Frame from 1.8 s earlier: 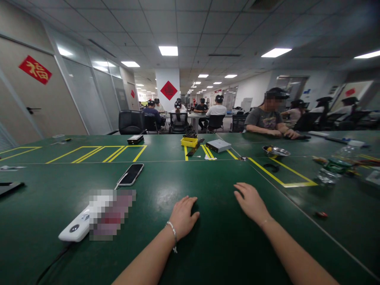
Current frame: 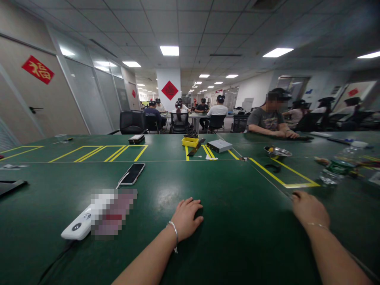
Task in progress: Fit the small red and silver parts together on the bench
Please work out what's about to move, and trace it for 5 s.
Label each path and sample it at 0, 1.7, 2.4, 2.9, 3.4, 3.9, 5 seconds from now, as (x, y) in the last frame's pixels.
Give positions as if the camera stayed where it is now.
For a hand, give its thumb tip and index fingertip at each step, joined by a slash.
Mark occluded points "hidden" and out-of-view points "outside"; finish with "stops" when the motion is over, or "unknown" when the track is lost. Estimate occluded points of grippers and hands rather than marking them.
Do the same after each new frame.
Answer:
left hand: (201, 219)/(204, 208) (197, 201)/(198, 203) (198, 210)/(195, 205) (196, 203)/(198, 201) (198, 209)/(198, 203) stops
right hand: (294, 196)/(292, 194) (276, 195)/(273, 195) (205, 206)/(206, 202) (206, 205)/(203, 202) (208, 201)/(205, 204) (205, 208)/(204, 205) (207, 203)/(207, 205)

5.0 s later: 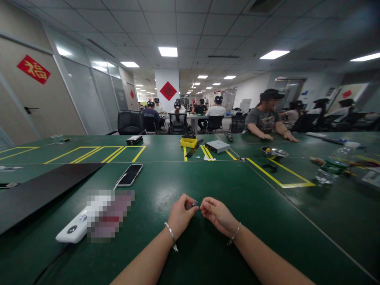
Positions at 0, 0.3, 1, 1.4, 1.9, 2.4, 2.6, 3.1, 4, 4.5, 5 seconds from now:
left hand: (196, 208)/(194, 205) (198, 210)/(193, 204) (195, 208)/(193, 202) (190, 205)/(194, 198) (188, 203)/(195, 198) (191, 202)/(195, 197) (193, 207)/(196, 203) (194, 203)/(198, 201) (197, 207)/(196, 201) (199, 210)/(199, 208) (195, 208)/(195, 206)
right hand: (205, 204)/(204, 205) (205, 204)/(202, 204) (205, 205)/(205, 204) (204, 205)/(204, 204) (205, 205)/(202, 202) (205, 204)/(204, 204) (204, 209)/(204, 204) (206, 202)/(203, 205) (204, 206)/(203, 203) (202, 205)/(199, 204) (203, 206)/(195, 205)

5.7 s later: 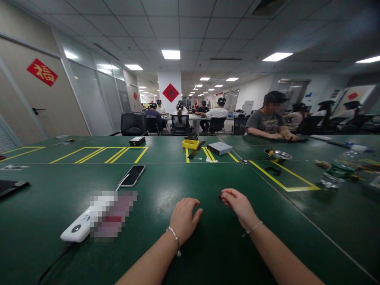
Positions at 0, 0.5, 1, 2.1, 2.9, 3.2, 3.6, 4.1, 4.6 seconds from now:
small red plastic part: (223, 196) (263, 204) (315, 215) (315, 215) (315, 215) (315, 215) (284, 214) (249, 212) (212, 210)
small silver metal part: (220, 197) (271, 207) (312, 214) hidden hidden hidden (198, 206) (195, 208) (195, 208)
left hand: (200, 212)/(200, 206) (197, 217)/(199, 210) (198, 217)/(200, 208) (201, 221)/(202, 208) (203, 216)/(204, 210) (203, 214)/(203, 218) (199, 207)/(199, 209) (198, 212)/(198, 206) (198, 211)/(198, 205)

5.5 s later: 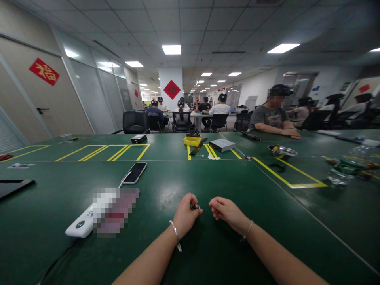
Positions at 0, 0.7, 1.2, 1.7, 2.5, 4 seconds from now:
small red plastic part: (213, 208) (213, 205) (212, 205) (204, 208) (200, 208) hidden
left hand: (200, 212)/(197, 206) (199, 206)/(201, 201) (203, 215)/(204, 206) (203, 212)/(203, 211) (197, 211)/(198, 206) (200, 215)/(200, 206)
right hand: (211, 203)/(211, 206) (215, 202)/(212, 202) (213, 203)/(211, 202) (205, 206)/(204, 208) (203, 209)/(198, 211) (305, 199)/(312, 199)

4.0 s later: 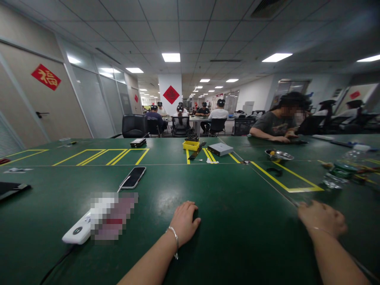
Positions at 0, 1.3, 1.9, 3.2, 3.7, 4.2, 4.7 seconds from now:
small red plastic part: hidden hidden (321, 221) hidden hidden hidden (197, 212)
left hand: (199, 219)/(199, 210) (202, 223)/(203, 209) (203, 217)/(203, 211) (199, 216)/(199, 212) (196, 204)/(199, 215) (201, 211)/(202, 213) (198, 216)/(199, 213)
right hand: (302, 203)/(309, 203) (306, 213)/(300, 210) (247, 193)/(242, 188) unknown

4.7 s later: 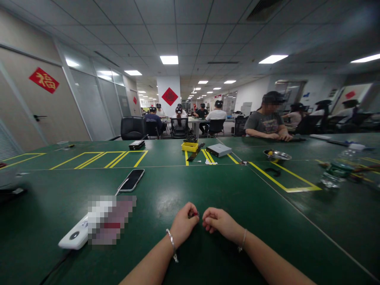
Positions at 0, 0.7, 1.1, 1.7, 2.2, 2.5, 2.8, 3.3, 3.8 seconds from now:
right hand: (205, 221)/(205, 221) (206, 223)/(206, 220) (205, 212)/(205, 217) (205, 215)/(205, 217) (203, 216)/(203, 216) (202, 216)/(200, 218) (201, 213)/(200, 216) (200, 216)/(194, 215) (200, 215)/(194, 216)

